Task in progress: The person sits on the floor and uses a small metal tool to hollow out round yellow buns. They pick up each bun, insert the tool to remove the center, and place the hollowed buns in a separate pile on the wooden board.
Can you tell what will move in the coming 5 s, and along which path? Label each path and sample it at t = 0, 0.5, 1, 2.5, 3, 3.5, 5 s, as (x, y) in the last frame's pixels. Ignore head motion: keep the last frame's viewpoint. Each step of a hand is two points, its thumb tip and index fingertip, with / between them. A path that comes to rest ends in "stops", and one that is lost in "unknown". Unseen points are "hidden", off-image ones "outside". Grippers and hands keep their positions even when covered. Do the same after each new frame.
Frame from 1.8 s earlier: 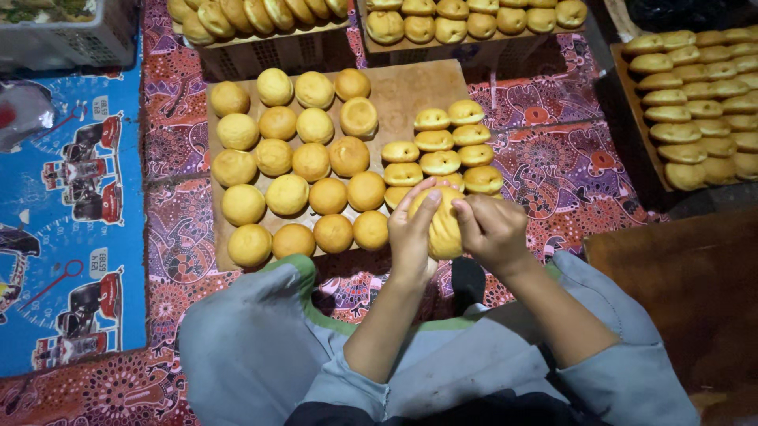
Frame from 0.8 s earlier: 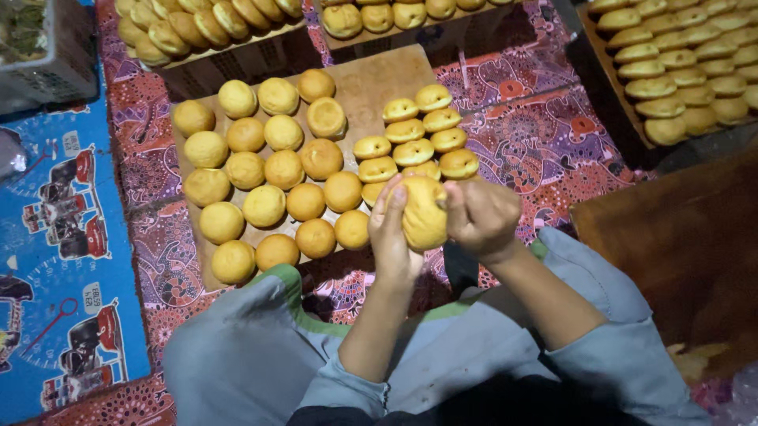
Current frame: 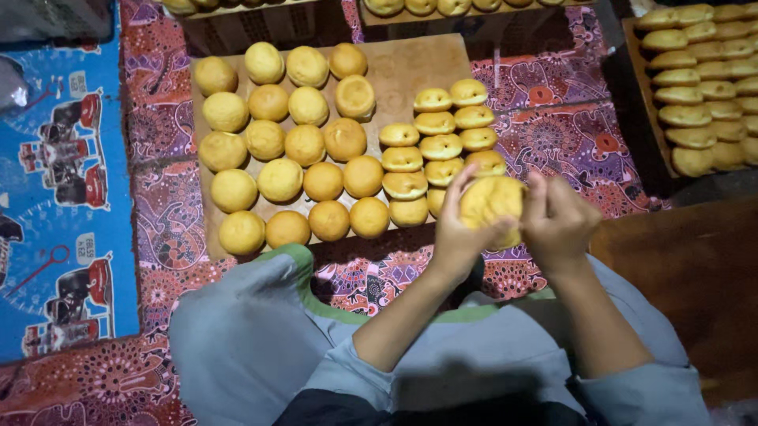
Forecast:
small metal tool: (586, 209) (654, 215) (634, 225) (414, 179) (397, 234) (394, 251) hidden
round yellow bun: (491, 211) (401, 115) (397, 114) stops
round golden bun: (368, 218) (368, 218) (368, 218) (345, 207) (341, 231) (361, 248) (375, 247)
left hand: (514, 218)/(478, 164) (404, 140)/(403, 95) (377, 121)/(397, 98) (358, 209)/(333, 174) (322, 218)/(327, 205) (366, 231)/(365, 215) (362, 225)/(370, 221)
right hand: (536, 174)/(535, 194) (707, 201)/(681, 219) (688, 202)/(675, 228) (422, 176)/(425, 169) (404, 230)/(409, 229) (399, 238)/(402, 246) (390, 220)/(393, 230)

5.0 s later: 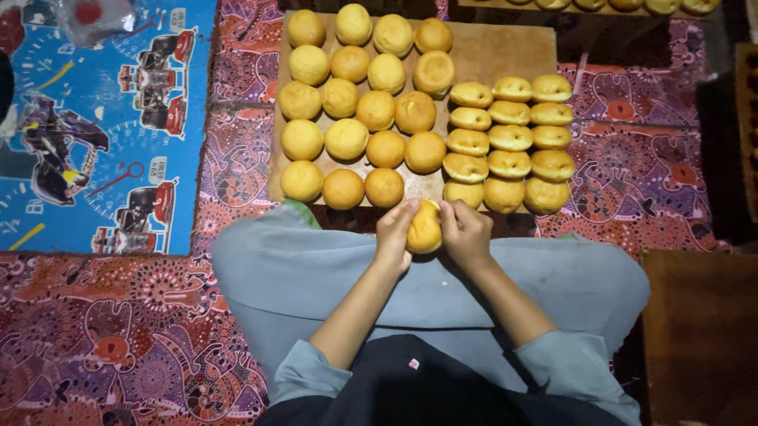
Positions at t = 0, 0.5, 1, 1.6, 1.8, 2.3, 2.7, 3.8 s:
round golden bun: (424, 226) (423, 234) (426, 234) (424, 231) (424, 229) (430, 231) (427, 229) (439, 194)
left hand: (414, 203)/(422, 202) (421, 208)/(428, 206) (421, 205)/(430, 207) (414, 207)/(422, 206) (415, 205)/(423, 201) (424, 208)/(430, 207) (419, 202)/(426, 200) (433, 216)/(444, 176)
right hand: (444, 203)/(444, 214) (435, 214)/(437, 219) (443, 210)/(445, 224) (437, 206)/(445, 218) (443, 201)/(448, 212) (445, 202)/(445, 212) (443, 205)/(443, 215) (549, 169)/(547, 181)

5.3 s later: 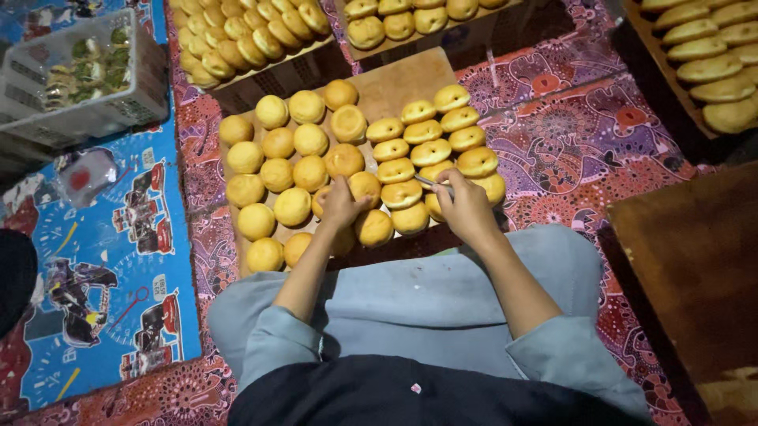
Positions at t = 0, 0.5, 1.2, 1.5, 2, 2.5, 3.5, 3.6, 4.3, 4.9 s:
small metal tool: (434, 186) (406, 221) hidden hidden hidden hidden hidden hidden (449, 201) (439, 206)
round golden bun: (362, 189) (344, 229) (363, 260) (365, 260) (366, 254) (372, 256) (375, 250) (374, 242) (364, 206) (367, 205)
left hand: (370, 199)/(347, 183) (324, 217)/(334, 204) (371, 243)/(377, 228) (374, 237)/(381, 226) (370, 233)/(374, 221) (375, 230)/(380, 221) (410, 268)/(381, 227) (397, 257)/(376, 218) (364, 223)/(360, 196) (381, 220)/(366, 190)
right hand: (436, 186)/(441, 178) (411, 212)/(412, 214) (385, 246)/(394, 251) (388, 231)/(396, 244) (387, 223)/(398, 236) (388, 225)/(397, 234) (393, 217)/(403, 226) (416, 205)/(423, 213) (461, 174)/(466, 185) (447, 180)/(454, 192)

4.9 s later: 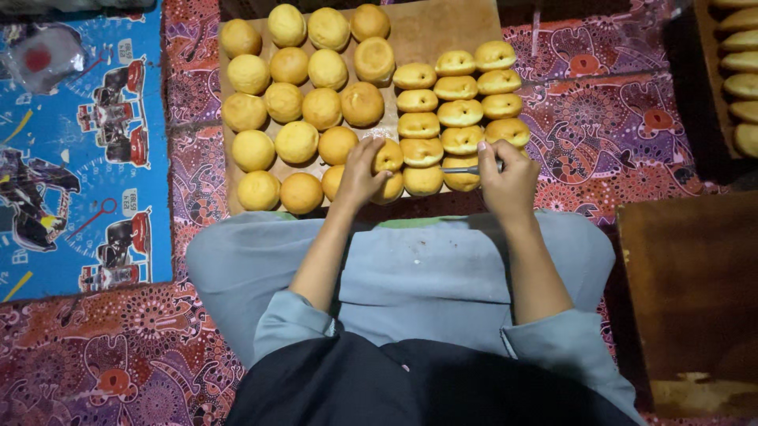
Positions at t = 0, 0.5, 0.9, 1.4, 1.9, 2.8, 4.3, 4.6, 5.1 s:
small metal tool: (467, 170) (466, 171) (466, 169) (465, 169) (469, 175) hidden (441, 101) stops
large golden-brown bun: (361, 104) (361, 104) (361, 104) (361, 104) (361, 104) (360, 104) (241, 118) (246, 117) (253, 115)
left hand: (392, 174)/(381, 139) (393, 200)/(379, 142) (389, 205)/(385, 148) (389, 209)/(385, 146) (380, 172)/(364, 138) (365, 111)/(331, 87) (245, 118)/(210, 99) (250, 119)/(215, 100) (259, 119)/(226, 98)
right hand: (483, 143)/(487, 157) (481, 145)/(484, 157) (481, 143)/(483, 156) (479, 143)/(482, 155) (482, 151)/(485, 159) (466, 170)/(468, 171) (454, 116)/(444, 102) stops

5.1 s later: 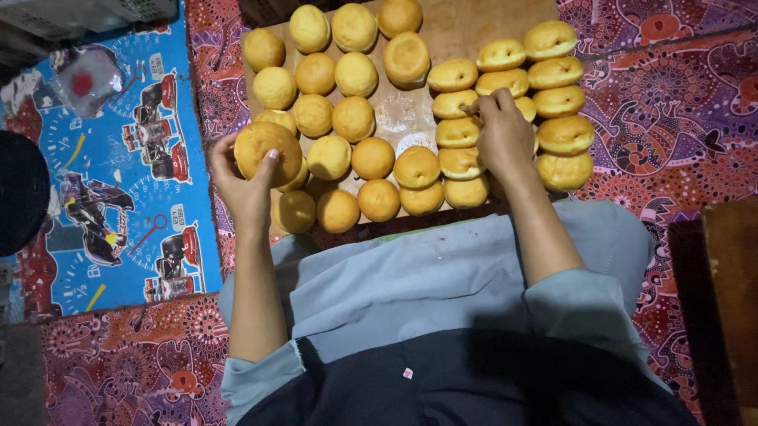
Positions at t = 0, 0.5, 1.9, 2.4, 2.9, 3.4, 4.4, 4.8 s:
small metal tool: (470, 109) (509, 96) (523, 84) (520, 86) (515, 87) (503, 104) (476, 142) (451, 216)
large golden-brown bun: (268, 153) (281, 146) (243, 169) (249, 167) (254, 167) (256, 166) (342, 173) (374, 209)
left hand: (275, 152)/(239, 135) (285, 144)/(252, 124) (221, 169)/(218, 157) (229, 167)/(222, 153) (237, 166)/(227, 152) (238, 166)/(227, 152) (324, 162)/(317, 149) (358, 191)/(360, 159)
right hand: (488, 118)/(475, 108) (523, 103)/(520, 92) (532, 87)/(531, 76) (527, 87)/(527, 77) (523, 86)/(522, 77) (521, 91)/(516, 82) (496, 129)/(491, 142) (457, 217)/(466, 217)

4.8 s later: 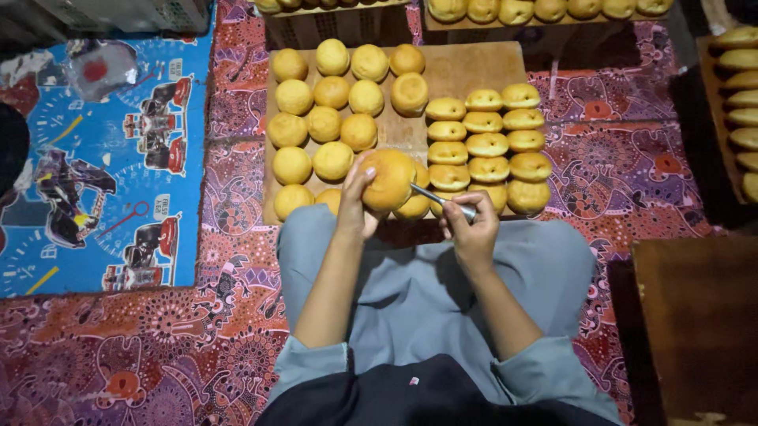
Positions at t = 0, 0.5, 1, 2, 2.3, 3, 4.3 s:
small metal tool: (444, 202) (443, 218) (462, 220) hidden hidden (470, 216) (515, 190)
large golden-brown bun: (386, 180) (403, 201) (426, 213) (422, 221) (437, 217) (433, 217) (402, 164)
left hand: (370, 172)/(373, 151) (411, 194)/(408, 170) (434, 201)/(435, 182) (433, 205)/(437, 188) (438, 200)/(438, 186) (436, 201)/(434, 185) (389, 173)/(405, 152)
right hand: (448, 203)/(456, 205) (449, 207)/(453, 215) (457, 199)/(456, 211) (442, 204)/(446, 220) (469, 195)/(469, 205) (458, 194)/(460, 207) (543, 173)/(531, 191)

